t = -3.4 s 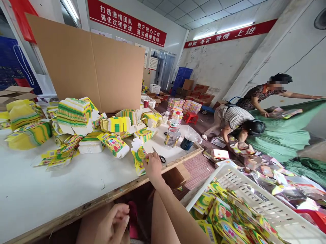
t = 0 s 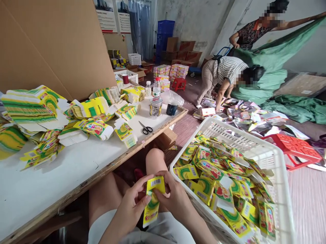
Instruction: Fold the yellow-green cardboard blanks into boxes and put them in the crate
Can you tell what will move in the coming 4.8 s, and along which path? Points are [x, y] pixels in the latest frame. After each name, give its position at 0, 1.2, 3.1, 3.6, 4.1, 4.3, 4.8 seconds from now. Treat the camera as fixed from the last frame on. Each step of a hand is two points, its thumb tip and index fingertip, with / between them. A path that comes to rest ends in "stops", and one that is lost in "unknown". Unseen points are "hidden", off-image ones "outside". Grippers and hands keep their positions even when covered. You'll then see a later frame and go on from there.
yellow-green cardboard box: [153, 199] [260, 235] stops
yellow-green cardboard box: hidden hidden [130, 185] [144, 196] [148, 191] [146, 187] [152, 200]
left hand: [151, 193]/[152, 174] [132, 170]/[130, 163] [125, 180]/[132, 177] unknown
right hand: [158, 191]/[154, 177] [153, 161]/[152, 159] [133, 197]/[132, 179] [151, 182]/[150, 186] [151, 178]/[150, 180] [153, 181]/[151, 173] [158, 182]/[157, 189]

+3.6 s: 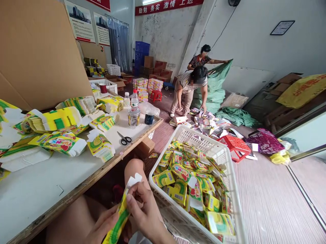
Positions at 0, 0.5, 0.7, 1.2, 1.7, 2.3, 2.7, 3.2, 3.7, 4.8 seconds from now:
yellow-green cardboard box: [121, 213] [125, 207] [123, 203] [130, 217] [133, 211] [133, 207] [139, 210] [153, 192] [164, 179] [164, 179]
right hand: [127, 195]/[127, 200] [128, 191]/[128, 194] [130, 194]/[128, 186] [135, 194]/[134, 202] [138, 191]/[133, 189] [138, 197]/[135, 184] [143, 189]/[140, 186] [156, 170]/[151, 166] [109, 145]/[115, 138] [109, 152]/[110, 146]

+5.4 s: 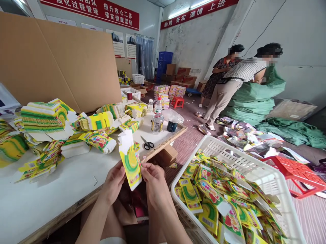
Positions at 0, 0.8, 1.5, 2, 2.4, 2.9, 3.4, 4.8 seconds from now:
yellow-green cardboard box: [130, 161] [146, 185] [158, 208] [157, 209] [159, 213] [166, 216] [192, 194] [192, 194]
yellow-green cardboard box: hidden hidden hidden hidden hidden hidden [131, 146] [153, 167]
left hand: [125, 164]/[131, 158] [144, 185]/[146, 179] [155, 206]/[152, 179] [156, 202]/[158, 183] [158, 202]/[157, 180] [166, 204]/[165, 186] [139, 160]/[133, 148] [146, 195]/[156, 193]
right hand: [141, 165]/[140, 164] [154, 183]/[155, 179] [166, 189]/[162, 184] [164, 196]/[161, 184] [161, 199]/[160, 185] [175, 195]/[171, 191] [201, 197]/[198, 196] unknown

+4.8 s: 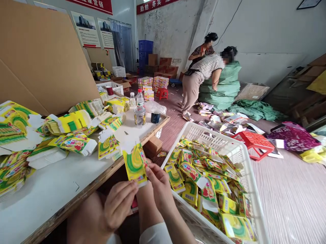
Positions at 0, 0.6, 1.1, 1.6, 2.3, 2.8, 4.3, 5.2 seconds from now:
yellow-green cardboard box: [134, 161] [136, 185] [140, 186] [145, 205] [146, 201] [169, 183] [173, 182] [173, 182]
yellow-green cardboard box: hidden hidden hidden hidden hidden [108, 145] [112, 148] [141, 194]
left hand: [129, 189]/[137, 185] [133, 181]/[141, 173] [137, 187]/[131, 169] [144, 198]/[142, 176] [145, 196]/[144, 177] [142, 186]/[141, 171] [106, 161]/[110, 157] [136, 196]/[146, 186]

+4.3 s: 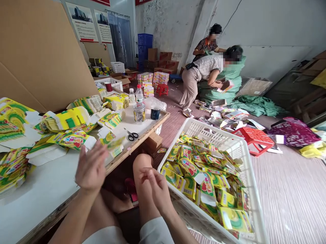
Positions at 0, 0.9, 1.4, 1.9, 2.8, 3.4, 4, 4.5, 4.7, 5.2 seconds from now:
yellow-green cardboard box: [111, 144] [140, 189] [144, 183] [142, 210] [150, 196] [153, 205] [152, 199] [209, 176] [237, 177] [237, 178]
left hand: [106, 157]/[109, 153] [136, 192]/[146, 181] [137, 179]/[142, 183] [141, 192]/[150, 198] [146, 194]/[142, 178] [152, 198]/[151, 181] [151, 194]/[150, 176] [161, 191]/[157, 170] [157, 188]/[154, 175] [118, 158]/[114, 152]
right hand: [149, 168]/[139, 170] [147, 187]/[147, 184] [151, 184]/[155, 174] [148, 192]/[150, 198] [158, 190]/[154, 178] [166, 176]/[164, 172] [156, 189]/[152, 176] [202, 172]/[200, 172] [230, 171]/[237, 172] [234, 176]/[244, 179]

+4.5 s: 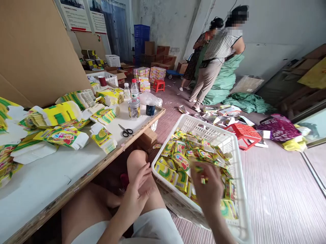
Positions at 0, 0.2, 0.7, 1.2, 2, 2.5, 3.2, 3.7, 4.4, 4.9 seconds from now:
yellow-green cardboard box: [200, 169] [226, 170] [225, 171] hidden hidden hidden hidden hidden hidden hidden
yellow-green cardboard box: hidden hidden hidden [102, 137] [102, 137] [102, 137] [102, 137] [102, 138] [142, 166] [138, 189]
white plastic crate: [198, 168] [198, 168] [198, 168] [205, 171] hidden hidden [230, 191] [209, 176] [214, 182] [214, 182]
left hand: [153, 186]/[150, 165] [149, 183]/[147, 170] [109, 155]/[106, 149] [139, 169]/[141, 164] [146, 177]/[149, 172] [153, 182]/[156, 178] [110, 164]/[112, 156] [109, 146]/[105, 137] [136, 200]/[149, 194] [134, 185]/[147, 177]
right hand: [193, 167]/[191, 166] [220, 165]/[226, 165] [223, 169]/[232, 171] [146, 163]/[143, 164] unknown

